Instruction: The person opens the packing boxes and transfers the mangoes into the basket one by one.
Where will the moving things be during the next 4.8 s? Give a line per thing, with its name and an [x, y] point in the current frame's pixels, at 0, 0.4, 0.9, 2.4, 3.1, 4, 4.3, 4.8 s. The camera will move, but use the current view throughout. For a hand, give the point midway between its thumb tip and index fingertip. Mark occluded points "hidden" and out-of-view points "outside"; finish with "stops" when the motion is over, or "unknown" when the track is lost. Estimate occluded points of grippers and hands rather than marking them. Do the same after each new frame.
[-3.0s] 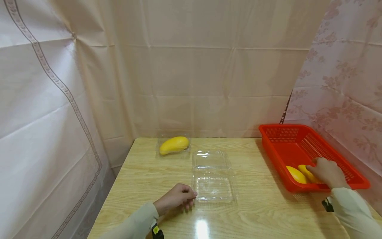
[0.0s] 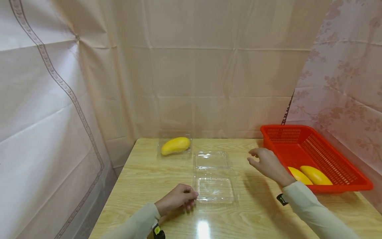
right hand: [249, 156] [242, 161] [234, 167] [231, 168] [235, 169] [238, 173] [238, 176] [238, 178]

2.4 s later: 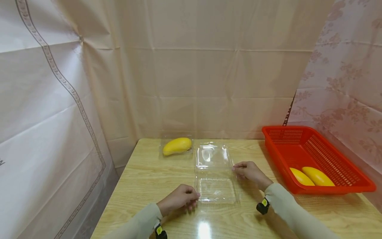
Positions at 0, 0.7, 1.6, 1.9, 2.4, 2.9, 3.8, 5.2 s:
empty clear plastic clamshell box: [215, 175] [217, 180] [217, 185] stops
right hand: [233, 169] [236, 169] [240, 174] [239, 176] [240, 179] [238, 180] stops

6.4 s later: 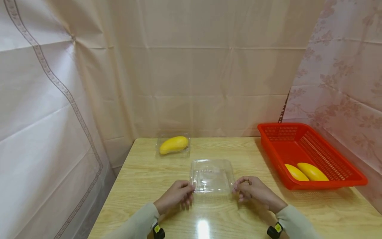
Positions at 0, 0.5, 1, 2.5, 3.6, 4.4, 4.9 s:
empty clear plastic clamshell box: [212, 177] [219, 164] [224, 155] [226, 146] stops
left hand: [196, 189] [203, 177] [209, 165] [214, 152] [207, 157] [193, 186] [194, 192]
right hand: [236, 186] [241, 172] [245, 161] [246, 150] [250, 159] [236, 183] [234, 186]

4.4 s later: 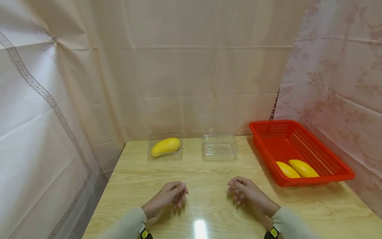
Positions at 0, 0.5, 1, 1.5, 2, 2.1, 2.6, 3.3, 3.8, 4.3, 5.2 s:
left hand: [187, 188] [187, 194] [178, 189] [159, 169] [146, 159] [144, 158] [141, 155] [143, 153] [147, 153] [150, 153] [151, 155]
right hand: [230, 183] [228, 186] [223, 182] [211, 171] [200, 162] [198, 161] [192, 157] [186, 154] [181, 152] stops

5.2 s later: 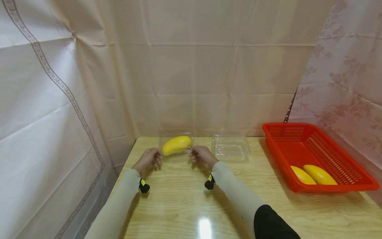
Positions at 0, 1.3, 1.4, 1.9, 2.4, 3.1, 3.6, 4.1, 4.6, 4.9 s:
clear plastic clamshell box with mango: [177, 145] [190, 161] [192, 163] [199, 173] [205, 180] [207, 184] stops
left hand: [161, 152] [172, 174] [174, 176] [180, 188] [185, 195] [187, 199] [188, 200] [187, 198] [188, 202] [188, 202]
right hand: [192, 151] [210, 171] [213, 173] [222, 185] [229, 193] [230, 198] [231, 199] [236, 201] [218, 202] [201, 204]

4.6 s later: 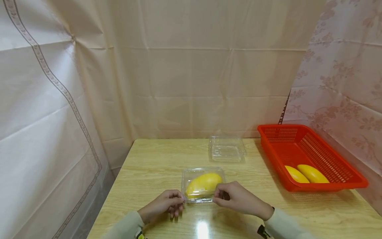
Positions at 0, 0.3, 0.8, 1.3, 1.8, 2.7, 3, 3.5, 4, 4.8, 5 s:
right hand: [214, 201] [198, 204] [192, 201] [191, 198] [200, 198] [216, 197] [216, 198] [217, 197] [217, 186] [221, 169] [220, 164]

